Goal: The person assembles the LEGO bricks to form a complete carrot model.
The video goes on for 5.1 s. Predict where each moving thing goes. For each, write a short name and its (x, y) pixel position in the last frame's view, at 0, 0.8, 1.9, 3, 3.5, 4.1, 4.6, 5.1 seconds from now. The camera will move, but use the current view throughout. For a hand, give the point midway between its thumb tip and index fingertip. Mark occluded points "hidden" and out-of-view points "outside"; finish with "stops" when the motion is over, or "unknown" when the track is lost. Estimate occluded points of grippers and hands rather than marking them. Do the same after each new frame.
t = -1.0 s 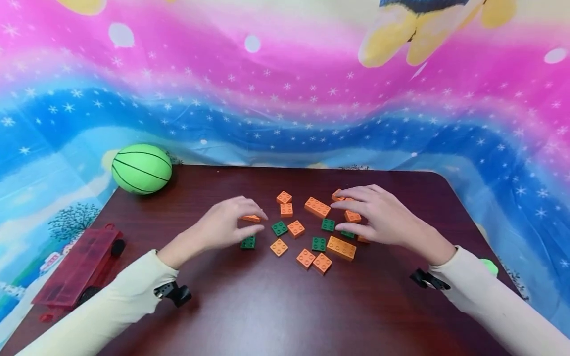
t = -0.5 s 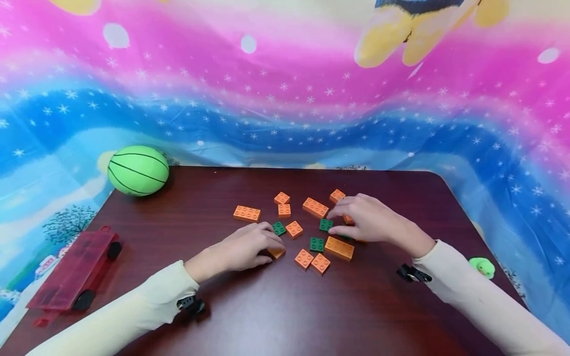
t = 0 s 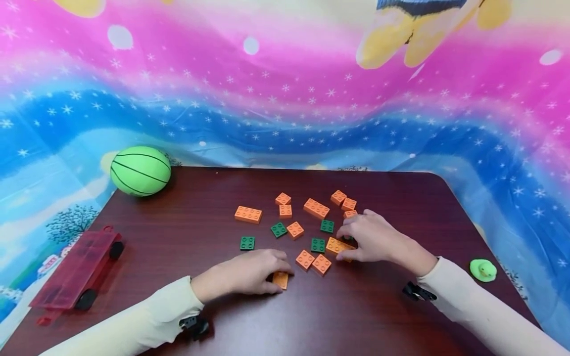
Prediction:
yellow-orange square plate: (281, 280) (305, 282) (304, 274) hidden hidden hidden hidden hidden
long yellow-orange brick: (339, 247) (342, 235) (312, 262) (303, 268) (303, 267) (302, 269) (297, 264) (296, 259)
orange square plate: (305, 259) (305, 249) (299, 241) stops
left hand: (285, 281) (312, 279) (299, 271) (299, 271) (299, 271) (277, 236) (252, 219) (258, 207)
right hand: (332, 250) (335, 239) (306, 263) (299, 273) (299, 273) (298, 274) (292, 268) (290, 261)

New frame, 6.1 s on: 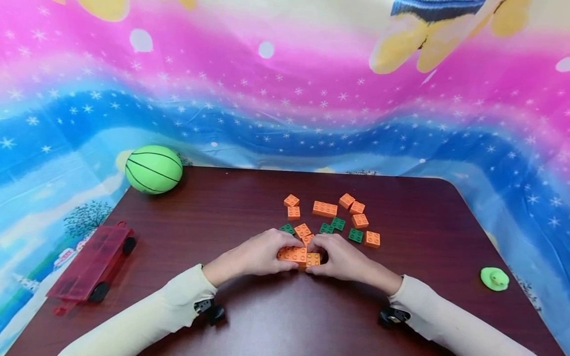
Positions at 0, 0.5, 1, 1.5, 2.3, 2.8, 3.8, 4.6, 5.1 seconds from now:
long orange brick: (325, 209) (325, 209) (325, 209) (325, 209) (325, 209) (325, 210) (325, 208) (330, 240) (321, 255)
right hand: (302, 262) (302, 264) (301, 265) (301, 266) (307, 243) (319, 205) (314, 209) (313, 243) (306, 254)

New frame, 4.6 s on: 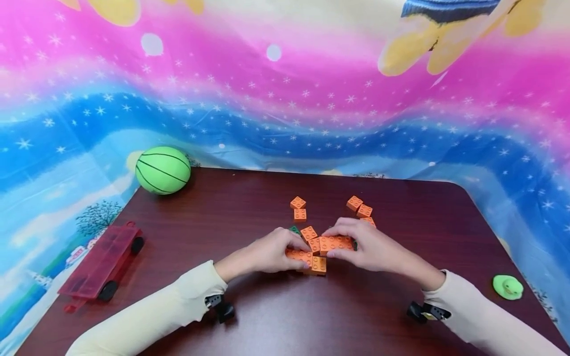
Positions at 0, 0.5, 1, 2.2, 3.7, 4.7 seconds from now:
long orange brick: (337, 243) (328, 258) (326, 261) stops
square orange brick: (297, 203) (297, 203) (297, 203) (297, 203) (288, 201) (291, 249)
left hand: (306, 260) (305, 260) (306, 260) (307, 263) (288, 202) (291, 253)
right hand: (319, 246) (312, 257) (310, 264) (309, 269) stops

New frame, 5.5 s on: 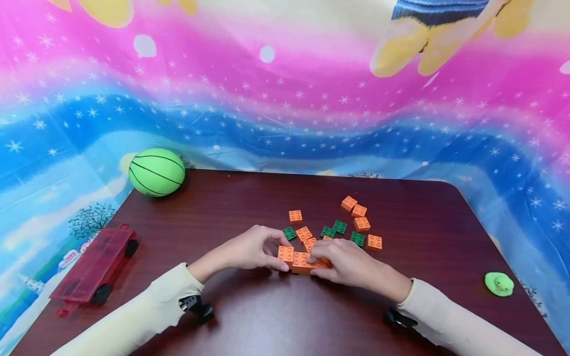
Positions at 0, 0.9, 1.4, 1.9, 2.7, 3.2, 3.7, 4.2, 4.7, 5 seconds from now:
long yellow-orange brick: (304, 272) (303, 273) (303, 273) (309, 274) (313, 273) stops
square orange brick: (375, 242) (375, 242) (375, 242) (375, 242) (374, 242) (347, 250) (334, 258) stops
left hand: (286, 259) (285, 253) (286, 252) (300, 260) (306, 261) stops
right hand: (306, 270) (305, 271) (306, 272) (309, 268) (370, 249) (342, 256) (327, 268) (326, 264) stops

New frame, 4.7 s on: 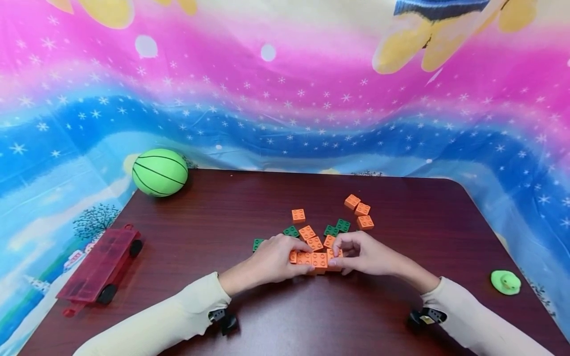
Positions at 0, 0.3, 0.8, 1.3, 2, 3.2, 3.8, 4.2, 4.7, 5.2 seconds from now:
square orange brick: (298, 215) (298, 215) (298, 215) (298, 215) (298, 215) (309, 227) (307, 253) stops
left hand: (309, 261) (309, 260) (309, 261) (310, 260) (300, 215) (311, 229) (308, 256) stops
right hand: (329, 261) (329, 261) (328, 262) (316, 266) (313, 267) (314, 270) stops

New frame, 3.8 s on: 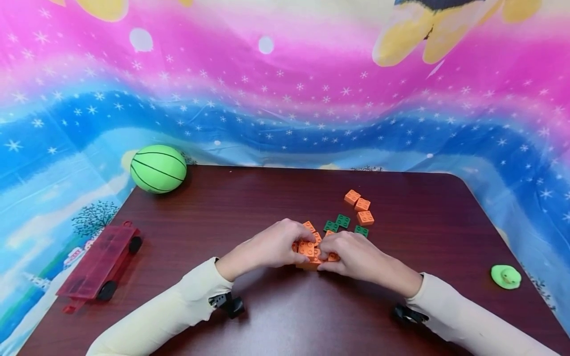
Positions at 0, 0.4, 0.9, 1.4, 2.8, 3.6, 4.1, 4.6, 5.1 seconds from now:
square orange brick: (365, 218) (365, 218) (365, 218) (365, 218) (366, 217) (355, 217) (327, 245) (320, 252) (320, 252)
right hand: (317, 267) (317, 267) (317, 267) (317, 267) (359, 221) (349, 222) (322, 253) (316, 262) (316, 262)

